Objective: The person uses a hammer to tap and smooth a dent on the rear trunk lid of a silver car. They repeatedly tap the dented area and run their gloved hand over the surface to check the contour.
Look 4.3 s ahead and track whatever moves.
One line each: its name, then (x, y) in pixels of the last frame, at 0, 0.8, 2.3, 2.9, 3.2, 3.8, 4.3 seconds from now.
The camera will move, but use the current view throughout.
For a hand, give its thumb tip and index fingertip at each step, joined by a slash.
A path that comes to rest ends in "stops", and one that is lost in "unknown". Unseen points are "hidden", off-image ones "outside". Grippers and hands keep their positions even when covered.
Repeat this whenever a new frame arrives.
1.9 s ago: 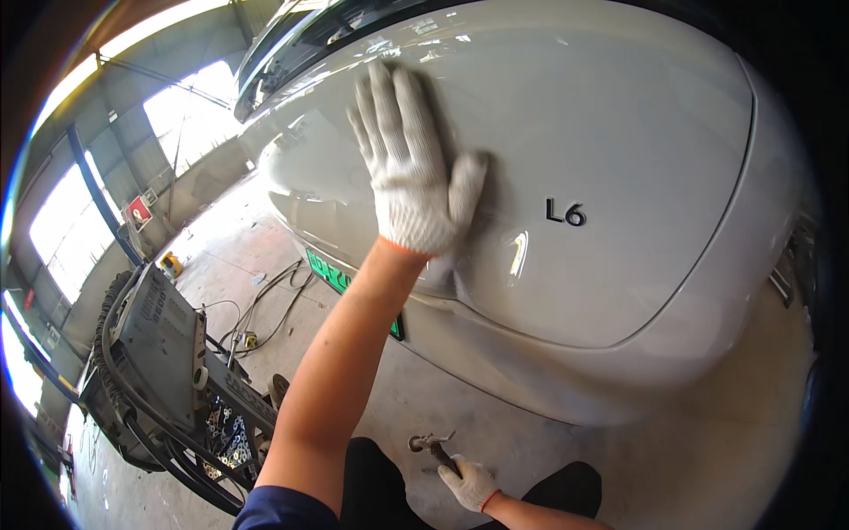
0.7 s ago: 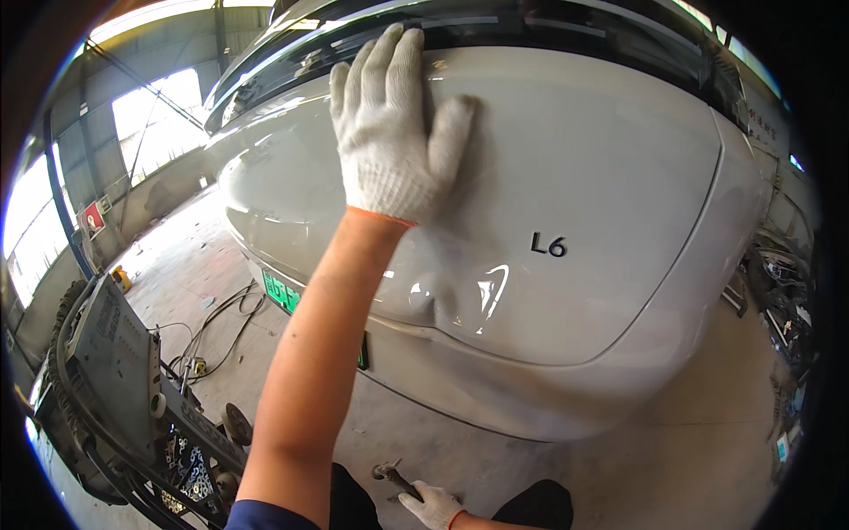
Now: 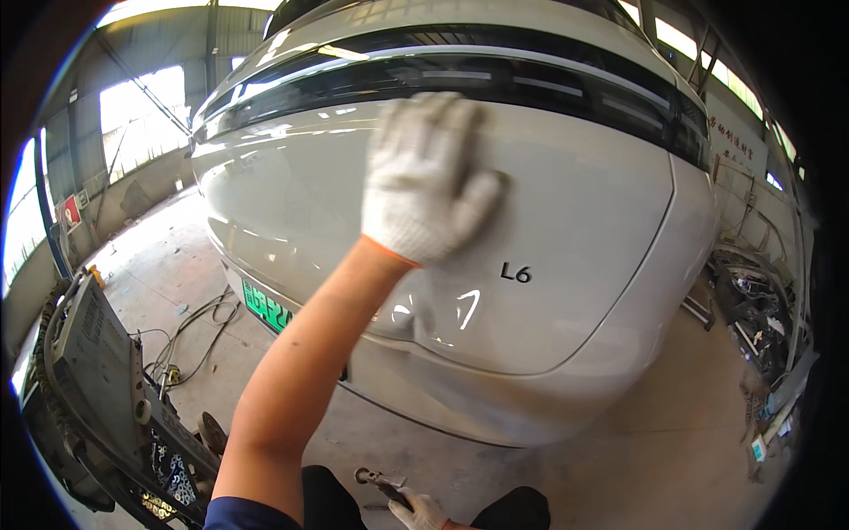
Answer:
metal body hammer with dark handle: (389, 489) (486, 64) (470, 87) (450, 87) (441, 63) (452, 61) (460, 84)
right hand: (388, 504)/(393, 499) (523, 93)/(548, 87) (496, 113)/(527, 119) (472, 99)/(506, 114) (462, 87)/(496, 110) (474, 95)/(509, 118) (494, 113)/(531, 108)

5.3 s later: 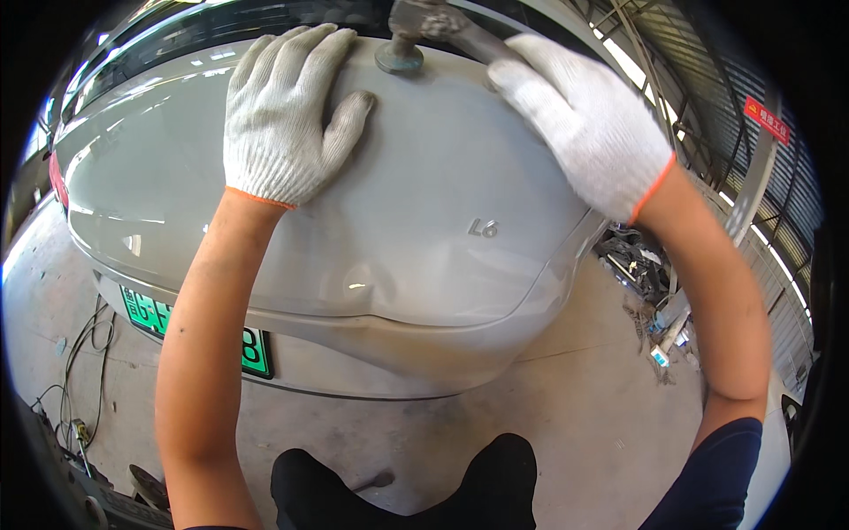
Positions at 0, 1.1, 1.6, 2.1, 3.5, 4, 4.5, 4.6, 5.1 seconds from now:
metal body hammer with dark handle: (458, 30) (469, 460) (462, 466) (470, 466) (458, 462) (454, 460) (451, 462) (451, 462) (392, 480)
left hand: (361, 90)/(350, 33) (485, 313)/(480, 252) (399, 302)/(381, 242) (444, 126)/(414, 39) (307, 129)/(258, 52) (448, 126)/(360, 63) (494, 198)/(458, 123) (459, 159)/(410, 81) (300, 103)/(222, 89)
right hand: (513, 101)/(512, 78) (472, 479)/(465, 480) (468, 486)/(460, 487) (477, 488)/(469, 489) (461, 482)/(455, 482) (461, 480)/(455, 481) (459, 482)/(453, 482) (459, 484)/(453, 484) (402, 501)/(409, 503)

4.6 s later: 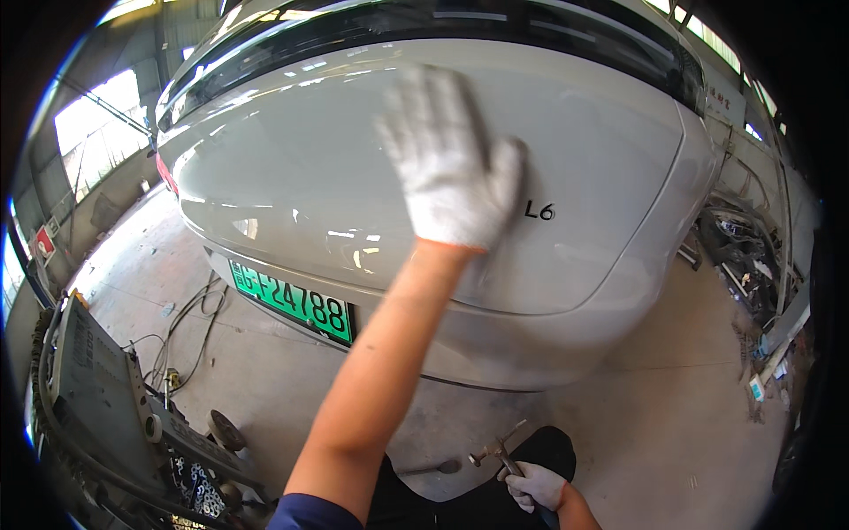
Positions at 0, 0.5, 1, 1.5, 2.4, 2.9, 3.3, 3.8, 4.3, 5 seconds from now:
metal body hammer with dark handle: (507, 460) (443, 464) (419, 487) (414, 493) (631, 395) (559, 231) (525, 223) (541, 235) (526, 226) (531, 450)
left hand: (504, 141)/(431, 73) (344, 109)/(281, 105) (502, 211)/(446, 164) (504, 212)/(439, 154) (504, 234)/(453, 175) (512, 251)/(467, 197) (512, 252)/(469, 199) (512, 251)/(467, 197) (512, 251)/(469, 198) (518, 158)/(453, 89)
right hand: (507, 484)/(502, 482) (445, 486)/(452, 490) (431, 501)/(435, 502) (423, 506)/(430, 505) (604, 397)/(599, 384) (573, 254)/(544, 214) (542, 239)/(526, 213) (554, 232)/(539, 209) (543, 242)/(540, 214) (524, 467)/(520, 466)

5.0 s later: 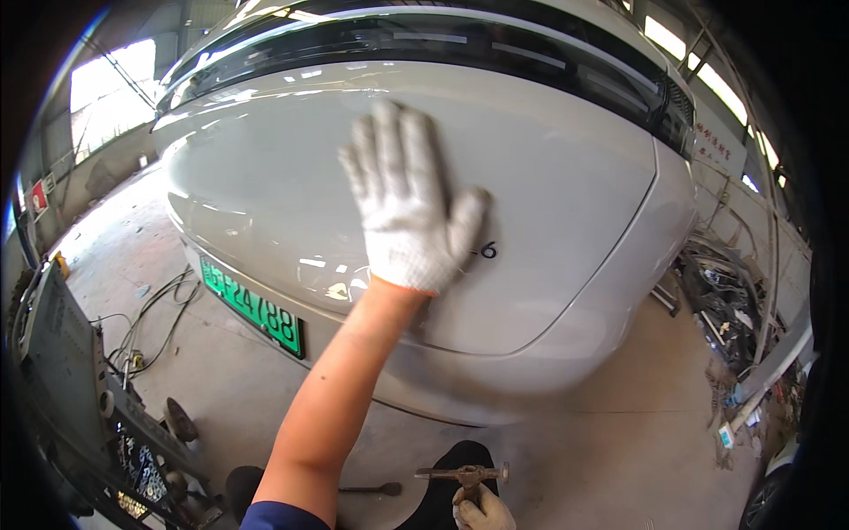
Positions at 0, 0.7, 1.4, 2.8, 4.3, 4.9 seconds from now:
metal body hammer with dark handle: (468, 484) (515, 402) (485, 124) (496, 112) (399, 503) (404, 506)
left hand: (473, 190)/(408, 114) (347, 111)/(316, 59) (459, 236)/(395, 167) (454, 235)/(391, 163) (448, 211)/(406, 120) (425, 256)/(379, 186)
right hand: (459, 500)/(456, 498) (508, 430)/(492, 401) (487, 171)/(474, 120) (491, 174)/(494, 121) (396, 515)/(399, 517) (400, 517)/(397, 518)

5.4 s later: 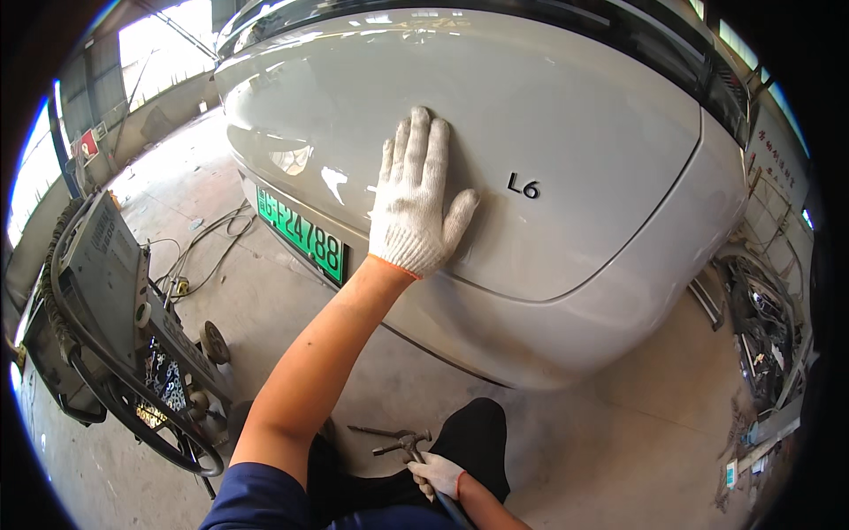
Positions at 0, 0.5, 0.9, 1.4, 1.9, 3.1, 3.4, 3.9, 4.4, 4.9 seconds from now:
metal body hammer with dark handle: (417, 456) (452, 435) (504, 214) (480, 188) (462, 185) (455, 193) (467, 185) (531, 392) (448, 449) (499, 328)
left hand: (469, 197)/(437, 124) (464, 206)/(441, 144) (489, 211)/(477, 157) (490, 211)/(478, 168) (492, 217)/(470, 166) (486, 216)/(455, 154) (490, 217)/(470, 162) (489, 186)/(447, 116) (473, 181)/(434, 107) (479, 214)/(442, 149)
right hand: (407, 465)/(411, 469) (452, 453)/(454, 433) (531, 258)/(493, 178) (509, 214)/(456, 144) (494, 211)/(445, 147) (494, 208)/(447, 149) (504, 209)/(460, 150) (507, 409)/(521, 366) (434, 466)/(444, 448) (504, 350)/(507, 290)

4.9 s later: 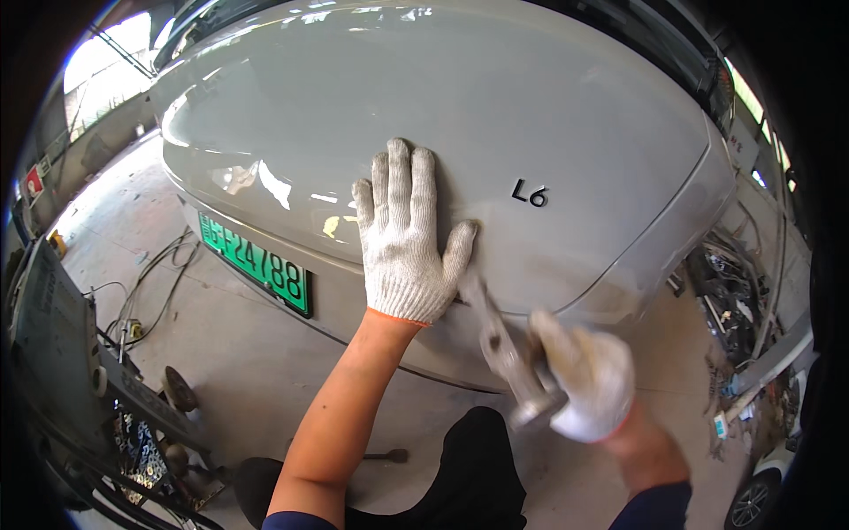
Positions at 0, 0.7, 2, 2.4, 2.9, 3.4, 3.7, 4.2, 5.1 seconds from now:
metal body hammer with dark handle: (516, 355) (458, 193) (473, 245) (481, 448) (438, 483) (439, 482) stops
left hand: (468, 224)/(424, 151) (483, 227)/(438, 147) (470, 227)/(433, 148) (463, 201)/(412, 117) (431, 186)/(396, 101) (404, 308)/(395, 238) (385, 329)/(394, 268) (347, 271)/(326, 209) (382, 316)/(394, 264)
right hand: (520, 375)/(524, 314) (517, 233)/(480, 158) (523, 288)/(501, 213) (480, 476)/(475, 452) (437, 501)/(425, 486) (437, 498)/(429, 483) (441, 497)/(433, 484) stops

